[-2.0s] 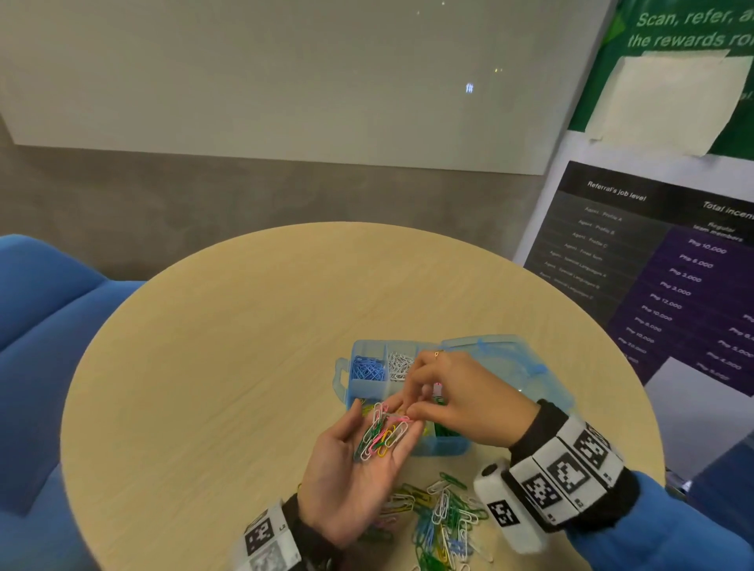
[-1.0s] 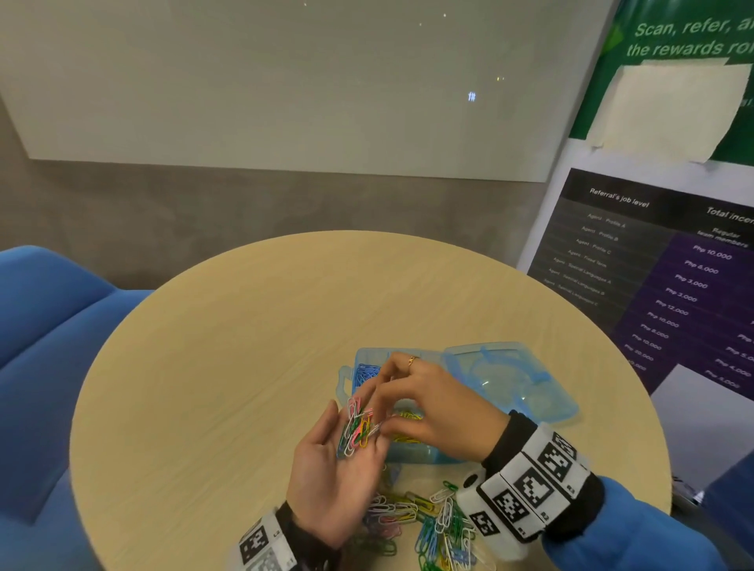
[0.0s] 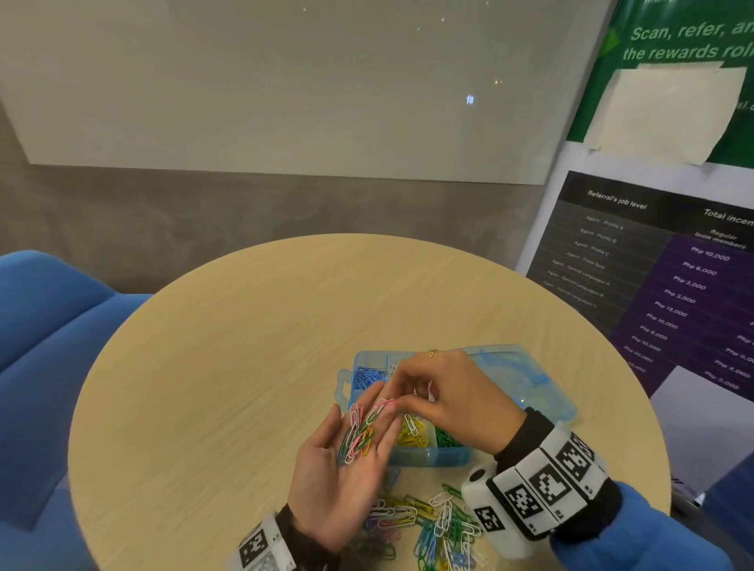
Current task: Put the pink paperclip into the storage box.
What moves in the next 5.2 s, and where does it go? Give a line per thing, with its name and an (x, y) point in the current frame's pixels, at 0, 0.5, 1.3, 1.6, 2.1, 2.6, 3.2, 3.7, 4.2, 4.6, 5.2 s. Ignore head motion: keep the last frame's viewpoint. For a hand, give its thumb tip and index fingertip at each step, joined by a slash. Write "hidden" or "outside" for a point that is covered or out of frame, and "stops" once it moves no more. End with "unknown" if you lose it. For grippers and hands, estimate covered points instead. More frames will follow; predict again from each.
bunch of mixed-color paperclips: (359, 433) (367, 442) (374, 444) (368, 439) (368, 440) (373, 439) (368, 450) (370, 450) (367, 458) (377, 447) (378, 446)
pink paperclip: (386, 403) (433, 358) hidden hidden hidden hidden hidden hidden hidden hidden hidden
yellow paperclip: hidden hidden hidden hidden hidden hidden hidden hidden hidden (389, 421) (443, 375)
left hand: (348, 404)/(393, 389) (354, 394)/(405, 399) (351, 394)/(414, 410) (340, 398)/(402, 405) (337, 396)/(399, 403) (330, 392)/(399, 408) (337, 392)/(395, 407) (356, 403)/(396, 404) (356, 401)/(400, 406) (358, 403)/(397, 409) (355, 405)/(410, 413)
right hand: (393, 398)/(393, 400) (444, 358)/(441, 362) (392, 415)/(392, 417) (412, 392)/(412, 394) (430, 372)/(428, 356) (393, 421)/(389, 423) (376, 444)/(373, 438) (373, 443)/(362, 437) (372, 431)/(374, 432) (386, 399)/(387, 402) (445, 362)/(438, 360)

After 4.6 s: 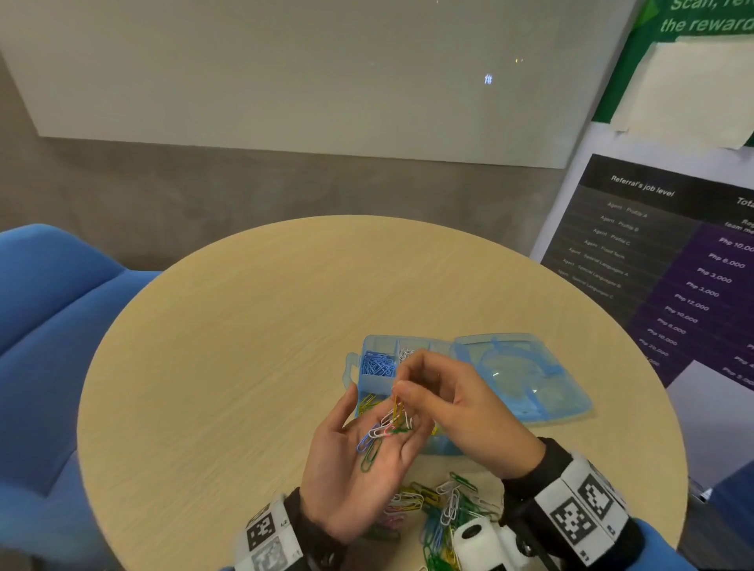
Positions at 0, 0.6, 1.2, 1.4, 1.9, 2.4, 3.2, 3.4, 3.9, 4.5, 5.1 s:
bunch of mixed-color paperclips: (384, 433) (385, 432) (382, 432) (372, 426) (356, 419) (354, 417) (353, 419) (354, 418) (354, 418) (352, 418) (361, 419)
yellow paperclip: (398, 409) (455, 363) (467, 357) (461, 362) (417, 394) hidden hidden hidden hidden hidden hidden
left hand: (366, 388)/(405, 396) (363, 390)/(419, 400) (368, 386)/(423, 395) (349, 383)/(402, 387) (333, 385)/(387, 373) (336, 394)/(389, 372) (337, 389)/(387, 371) (325, 383)/(382, 371) (337, 384)/(386, 369) (326, 378)/(384, 369) (325, 375)/(390, 376)
right hand: (395, 385)/(397, 389) (457, 350)/(450, 348) (465, 342)/(458, 339) (464, 344)/(454, 342) (417, 368)/(414, 368) (412, 411)/(421, 389) (416, 407)/(413, 398) (402, 410)/(406, 400) (408, 403)/(409, 401) (414, 397)/(418, 394) (378, 399)/(366, 384)

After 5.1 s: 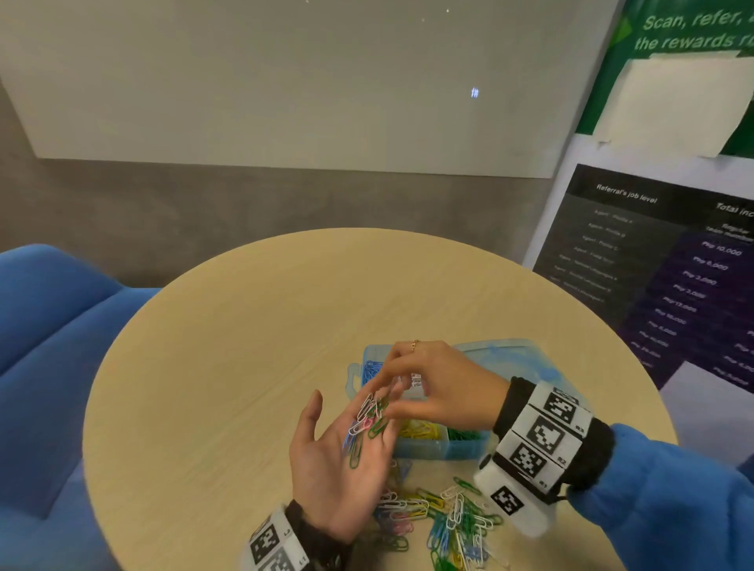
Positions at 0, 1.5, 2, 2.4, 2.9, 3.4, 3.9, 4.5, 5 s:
bunch of mixed-color paperclips: (365, 427) (372, 439) (373, 439) (370, 439) (365, 441) (360, 441) (358, 442) (365, 435) (369, 442)
left hand: (330, 385)/(393, 384) (340, 389)/(398, 390) (347, 391)/(393, 398) (343, 395)/(397, 396) (333, 388)/(400, 389) (333, 393)/(388, 391) (332, 392)/(390, 395) (344, 389)/(394, 388) (337, 390)/(400, 395)
right hand: (382, 407)/(369, 393) (376, 415)/(369, 411) (379, 397)/(380, 397) (410, 339)/(403, 336) (378, 429)/(377, 419) (426, 372)/(438, 376) (377, 453)/(365, 448) (391, 382)/(392, 385) (383, 444)/(360, 428)

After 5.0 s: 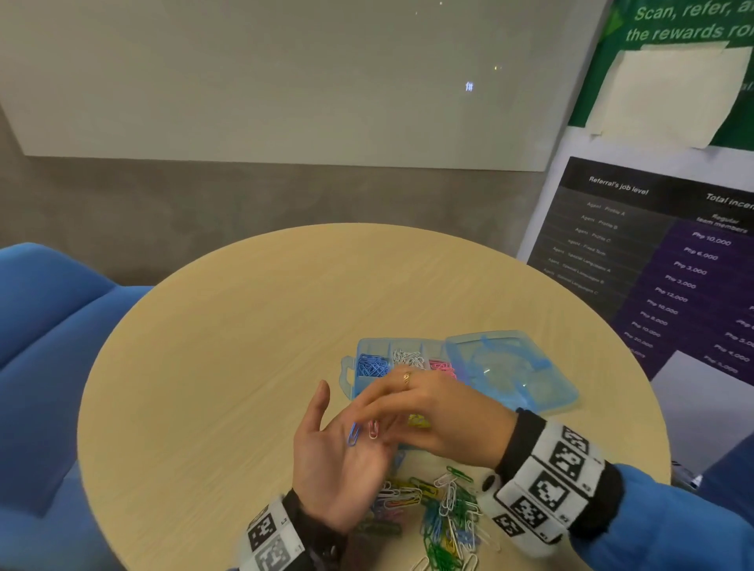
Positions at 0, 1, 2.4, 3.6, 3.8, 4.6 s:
bunch of pink, yellow and white paperclips: hidden hidden (386, 493) hidden hidden (440, 446)
left hand: (331, 382)/(393, 386) (352, 390)/(395, 383) (414, 369)/(413, 341) (392, 469)/(388, 457) (374, 459)/(373, 445) (445, 453)/(447, 408)
right hand: (376, 433)/(353, 419) (416, 347)/(415, 349) (495, 397)/(481, 392) (450, 430)/(443, 434) (448, 402)/(440, 434) (441, 396)/(402, 412)

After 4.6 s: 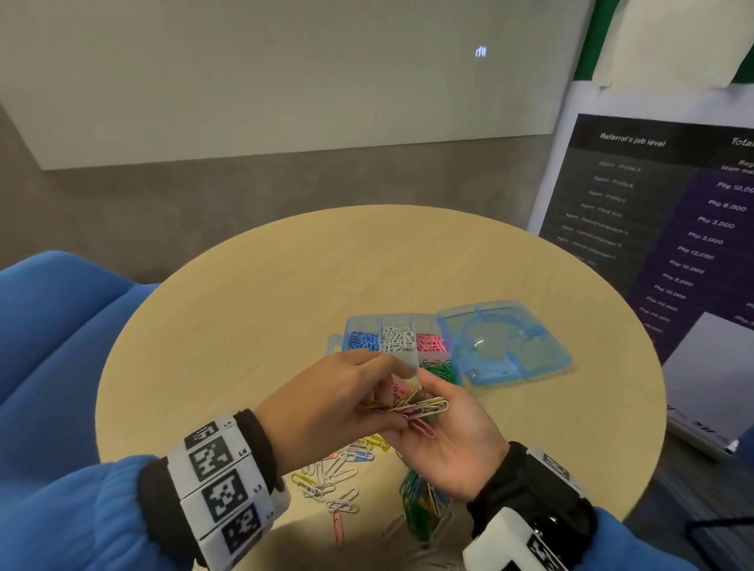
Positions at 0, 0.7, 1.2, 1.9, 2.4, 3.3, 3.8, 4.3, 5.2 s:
bunch of pink, yellow and white paperclips: (410, 411) (412, 415) (419, 422) (451, 400) (450, 405) (453, 400) (453, 401) (466, 398) (456, 404)
left hand: (411, 417)/(416, 375) (388, 382)/(394, 383) (403, 356)/(399, 362) (453, 356)/(438, 355) (433, 375)/(424, 373) (416, 348)/(422, 338) (433, 382)/(432, 379) (406, 355)/(403, 358) (433, 382)/(428, 378)
right hand: (416, 365)/(374, 381) (422, 368)/(366, 381) (424, 379)/(370, 389) (470, 355)/(414, 364) (462, 357)/(410, 370) (474, 349)/(412, 364) (476, 349)/(408, 361) (482, 349)/(421, 362) (477, 346)/(411, 360)

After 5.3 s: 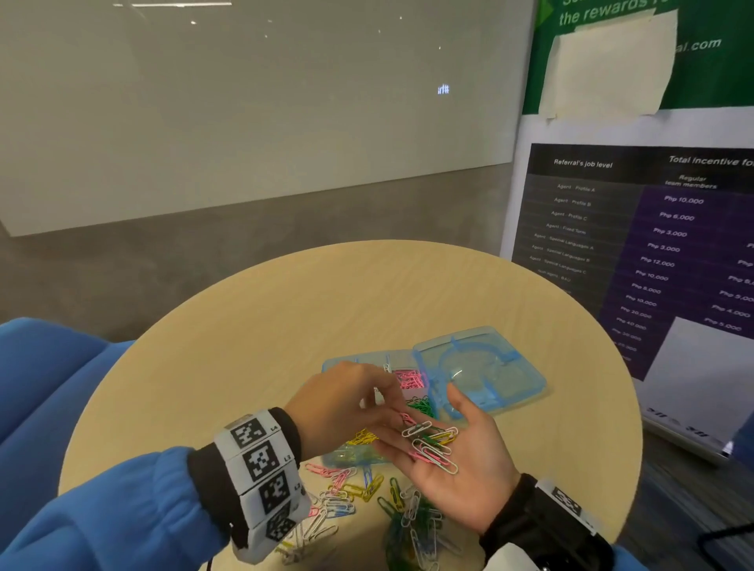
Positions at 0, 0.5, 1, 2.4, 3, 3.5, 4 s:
bunch of pink, yellow and white paperclips: (431, 444) (440, 444) (457, 436) (439, 435) (441, 439) (438, 439) (441, 447)
left hand: (401, 412)/(400, 411) (411, 356)/(402, 350) (449, 453)/(449, 442) (391, 346)/(388, 343) (424, 418)/(425, 416) (380, 347)/(384, 349) (447, 436)/(451, 432)
right hand: (446, 383)/(384, 405) (450, 387)/(395, 402) (465, 376)/(414, 389) (447, 390)/(393, 401) (452, 381)/(393, 398) (455, 385)/(393, 403) (457, 379)/(396, 397)

